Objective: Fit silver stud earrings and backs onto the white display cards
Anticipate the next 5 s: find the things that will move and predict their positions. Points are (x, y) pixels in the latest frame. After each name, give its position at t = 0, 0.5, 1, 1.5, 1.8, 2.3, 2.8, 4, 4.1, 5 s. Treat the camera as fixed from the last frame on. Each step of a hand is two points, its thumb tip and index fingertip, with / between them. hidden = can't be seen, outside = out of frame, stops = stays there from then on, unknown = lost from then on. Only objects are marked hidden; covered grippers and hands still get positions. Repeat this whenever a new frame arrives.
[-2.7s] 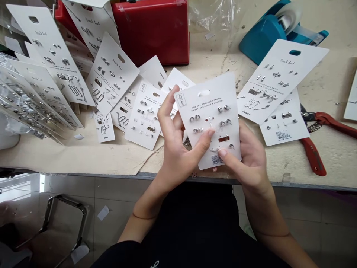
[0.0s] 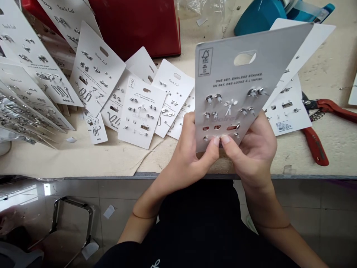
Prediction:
white earring display card: (237, 93) (240, 102) (233, 97) (235, 100) (236, 99) (238, 97) (247, 94) (231, 98) (234, 98) (242, 105)
left hand: (218, 139)/(213, 116) (214, 140)/(214, 121) (213, 138)/(215, 117) (218, 139)/(211, 118) (219, 139)/(213, 113) (219, 140)/(222, 117) (218, 144)/(224, 121) (211, 135)/(210, 124) (211, 137)/(212, 123) (209, 146)/(217, 130)
right hand: (222, 136)/(226, 118) (216, 138)/(225, 116) (215, 138)/(221, 119) (211, 143)/(221, 117) (216, 138)/(224, 116) (217, 136)/(223, 119) (219, 135)/(227, 123) (215, 137)/(221, 108) (214, 138)/(221, 108) (211, 145)/(218, 131)

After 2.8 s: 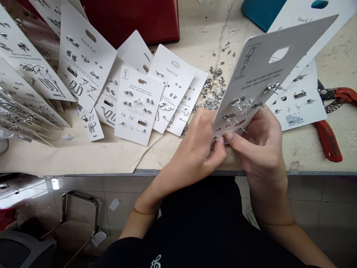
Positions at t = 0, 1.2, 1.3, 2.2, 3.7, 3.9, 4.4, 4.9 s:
white earring display card: (257, 82) (238, 88) (241, 88) (250, 96) (245, 83) (245, 84) (246, 85) (242, 83)
left hand: (220, 140)/(228, 115) (214, 131)/(213, 118) (214, 133)/(215, 117) (211, 143)/(220, 125) (217, 129)/(209, 116) (214, 132)/(209, 116) (217, 129)/(208, 116) (222, 129)/(209, 112)
right hand: (222, 130)/(232, 117) (217, 132)/(226, 100) (217, 134)/(226, 100) (213, 141)/(222, 125) (215, 131)/(221, 124) (216, 132)/(222, 127) (217, 132)/(223, 124) (217, 130)/(220, 123)

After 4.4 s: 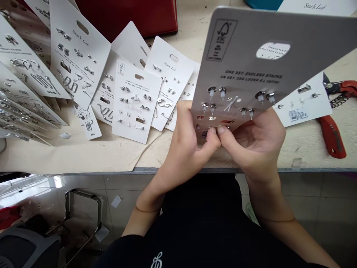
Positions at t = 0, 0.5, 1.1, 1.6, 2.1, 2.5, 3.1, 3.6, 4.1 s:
white earring display card: (248, 78) (244, 76) (236, 79) (242, 80) (240, 74) (233, 74) (253, 73) (337, 85) (310, 104)
left hand: (217, 126)/(207, 112) (222, 125)/(209, 108) (211, 124)/(202, 114) (212, 126)/(203, 112) (224, 126)/(211, 104) (211, 122)/(207, 102) (230, 128)/(232, 104) (197, 111)/(197, 86) (171, 94)/(194, 78)
right hand: (217, 129)/(224, 121) (218, 127)/(220, 119) (214, 129)/(217, 119) (216, 129)/(219, 124) (219, 125)/(224, 111) (214, 128)/(224, 100) (232, 129)/(247, 91) (299, 142)/outside (312, 139)/outside

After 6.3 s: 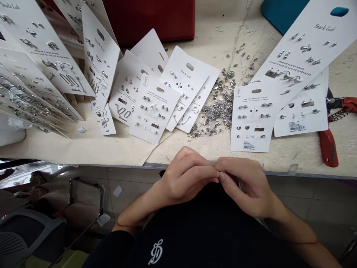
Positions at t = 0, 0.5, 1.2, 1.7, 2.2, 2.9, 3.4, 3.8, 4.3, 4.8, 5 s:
white earring display card: (253, 118) (253, 118) (253, 118) (303, 111) (337, 141) (308, 155) (253, 129) (239, 136) (215, 121) (230, 116) (231, 117)
small silver earring: (218, 173) (220, 165) (234, 142) (268, 163) (259, 161) (242, 162) (228, 140) hidden hidden hidden hidden
left hand: (219, 176)/(217, 176) (219, 165)/(218, 167) (234, 142)/(230, 143) (266, 157)/(265, 162) (256, 155)/(260, 161) (244, 159)/(242, 163) (223, 145)/(229, 141) (225, 172)/(227, 136) (220, 139)/(217, 135) (230, 136)/(224, 138) (224, 133)/(223, 131)
right hand: (217, 173)/(223, 188) (223, 165)/(226, 180) (261, 142)/(278, 125) (252, 152)/(309, 107) unknown

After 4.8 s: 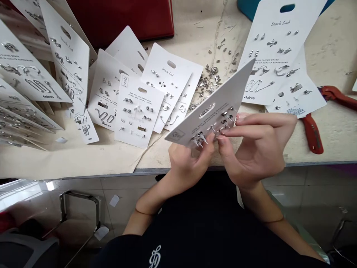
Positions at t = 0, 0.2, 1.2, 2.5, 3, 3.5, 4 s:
white earring display card: (215, 113) (217, 114) (221, 117) (226, 118) (219, 111) (216, 111) (222, 111)
left hand: (217, 134)/(212, 136) (211, 131)/(210, 129) (214, 132)/(214, 129) (213, 134)/(216, 129) (212, 131)/(207, 133) (209, 129)/(204, 128) (209, 131)/(208, 129)
right hand: (217, 134)/(221, 132) (219, 132)/(219, 131) (216, 132)/(220, 134) (215, 134)/(210, 121) (214, 134)/(229, 113) (214, 129)/(216, 129) (215, 131)/(219, 135)

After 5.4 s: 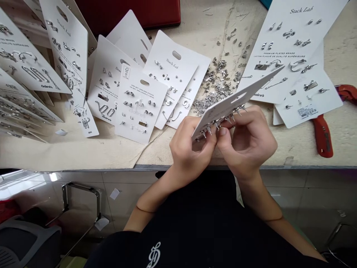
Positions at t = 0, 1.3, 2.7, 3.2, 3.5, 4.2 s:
white earring display card: (230, 106) (239, 118) (213, 105) (215, 108) (215, 113) (214, 105)
left hand: (216, 127)/(209, 129) (221, 134)/(219, 128) (220, 130)/(210, 118) (226, 138)/(209, 121) (226, 139)/(209, 123) (217, 129)/(206, 121)
right hand: (221, 128)/(224, 131) (218, 135)/(215, 117) (211, 138)/(211, 119) (208, 142)/(208, 126) (208, 143)/(212, 120) (214, 134)/(226, 111)

